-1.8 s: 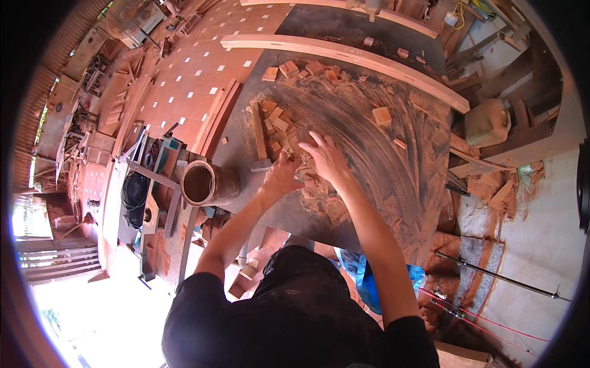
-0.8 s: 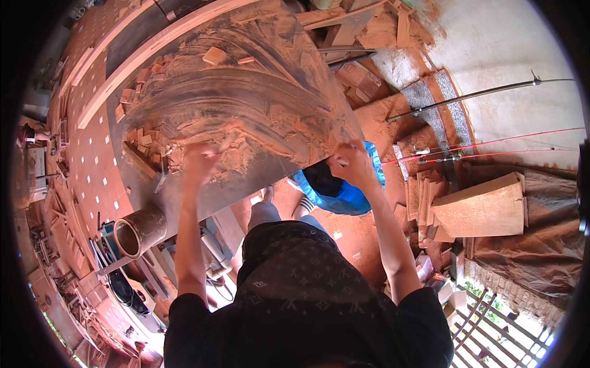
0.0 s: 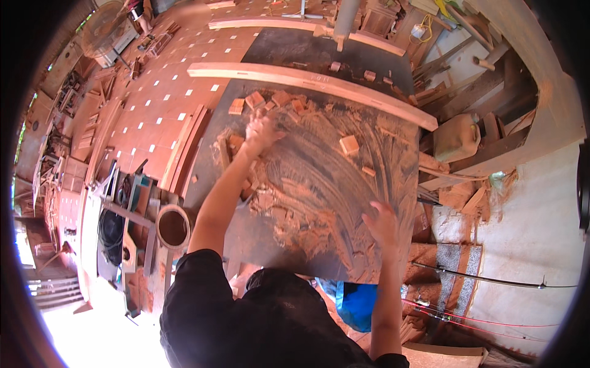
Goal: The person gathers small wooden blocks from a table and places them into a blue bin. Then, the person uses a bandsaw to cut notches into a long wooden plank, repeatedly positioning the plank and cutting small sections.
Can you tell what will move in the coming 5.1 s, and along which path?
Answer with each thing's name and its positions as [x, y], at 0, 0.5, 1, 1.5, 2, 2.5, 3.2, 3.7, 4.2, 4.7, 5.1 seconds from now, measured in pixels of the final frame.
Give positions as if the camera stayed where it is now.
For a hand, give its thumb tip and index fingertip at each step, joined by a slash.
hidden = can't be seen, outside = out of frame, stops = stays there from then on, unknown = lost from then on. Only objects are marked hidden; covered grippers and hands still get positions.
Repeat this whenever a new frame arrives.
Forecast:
square wooden block: [349, 144] [357, 146] [371, 193] hidden hidden hidden hidden hidden hidden hidden hidden
flat wooden block: [237, 107] [237, 107] [237, 107] [237, 107] [237, 107] [237, 107] [253, 104] hidden hidden hidden hidden
bunch of small wooden blocks: [275, 99] [289, 106] [296, 119] [369, 242] hidden hidden hidden hidden hidden hidden hidden
pile of small wooden blocks: [236, 145] [236, 145] [236, 145] [236, 145] [236, 145] [238, 149] [255, 153] [333, 199] [374, 302] hidden hidden
small rectangular wooden block: hidden hidden hidden hidden hidden hidden [249, 139] [329, 184] [338, 193] [346, 202] [346, 202]
left hand: [279, 135]/[276, 112] [286, 119]/[282, 98] [297, 126]/[287, 111] [365, 246]/[357, 243] [375, 291]/[366, 293] [254, 145]/[244, 136] [266, 111]/[264, 105] [326, 138]/[323, 131] [366, 204]/[366, 198] [368, 277]/[380, 268] [252, 173]/[247, 160]
right hand: [366, 216]/[373, 202] [350, 153]/[354, 148] [363, 198]/[369, 196] [376, 298]/[373, 299] [378, 294]/[379, 295] [307, 194]/[316, 180] [253, 166]/[253, 158] [318, 202]/[322, 197] [371, 294]/[371, 293] [386, 286]/[387, 286] [349, 211]/[359, 201]

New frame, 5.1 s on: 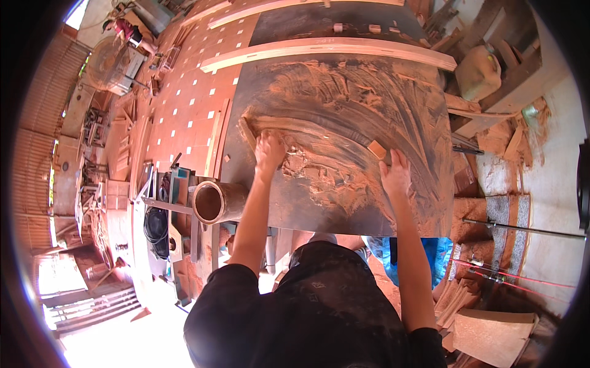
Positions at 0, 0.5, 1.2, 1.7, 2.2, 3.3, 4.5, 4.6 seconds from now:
small rectangular wooden block: [377, 149] [313, 176] [289, 169] [292, 165] [292, 171] [395, 209] hidden hidden
left hand: [281, 142]/[274, 131] [276, 152]/[278, 142] [278, 155]/[276, 145] [275, 152]/[272, 144] [278, 160]/[274, 154] [382, 195]/[387, 198] [320, 332]/[311, 322] [313, 340]/[304, 332]
right hand: [384, 162]/[392, 150] [315, 188]/[317, 170] [298, 162]/[299, 161] [299, 166]/[297, 160] [298, 173]/[299, 162] [380, 208]/[387, 208] [348, 295]/[354, 291] [333, 302]/[338, 297]

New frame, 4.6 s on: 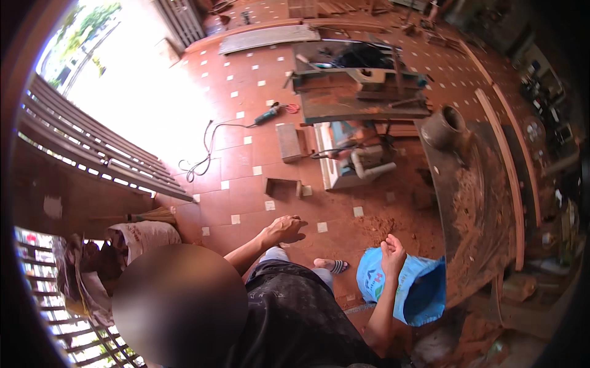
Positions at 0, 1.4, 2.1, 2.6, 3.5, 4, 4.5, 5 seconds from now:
left hand: [303, 237]/[305, 223] [179, 143]/[179, 149] [253, 23]/[253, 25] [300, 25]/[299, 27] [391, 25]/[389, 27] [446, 45]/[446, 45] [481, 73]/[479, 74] [514, 112]/[512, 112]
right hand: [385, 238]/[385, 241] [268, 75]/[273, 77] [265, 89]/[260, 93] [356, 40]/[355, 44] [435, 64]/[435, 67] [426, 70]/[424, 69] [496, 110]/[494, 111] [490, 115]/[490, 113]

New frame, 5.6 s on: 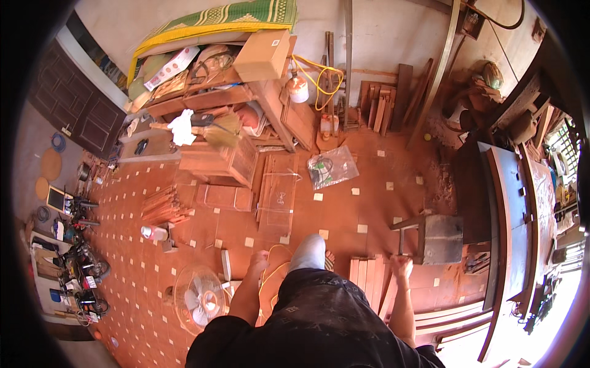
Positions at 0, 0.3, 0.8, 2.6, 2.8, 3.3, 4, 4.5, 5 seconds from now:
long wooden plank with slotted end: [504, 247] [504, 247] [504, 247] [500, 256] [474, 279] [481, 285] [496, 295] [501, 296] [506, 289]
left hand: [268, 263]/[266, 257] [279, 210]/[275, 212] [369, 144]/[366, 144] [495, 198]/[504, 197] [496, 198]/[506, 197] [504, 201]/[509, 200] [514, 216]/[516, 215] stops
right hand: [393, 255]/[395, 263] [421, 219]/[420, 225] [413, 258]/[411, 265] [482, 314]/[471, 328] [483, 328]/[470, 338] [486, 339]/[484, 339] [499, 346]/[494, 342] [505, 324]/[502, 324] [510, 315]/[509, 316]

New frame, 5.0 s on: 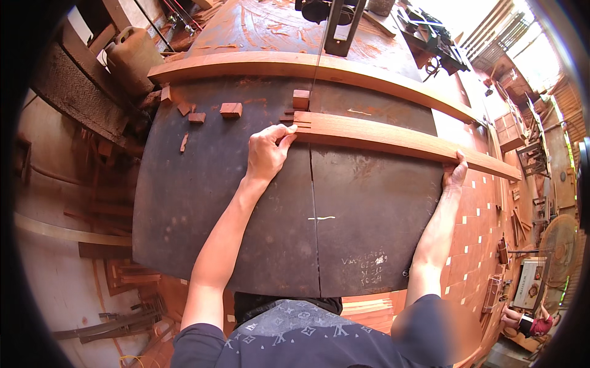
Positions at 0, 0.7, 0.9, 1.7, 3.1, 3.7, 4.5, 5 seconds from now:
long wooden plank with slotted end: [410, 142] [408, 137] [409, 139] [404, 135] stops

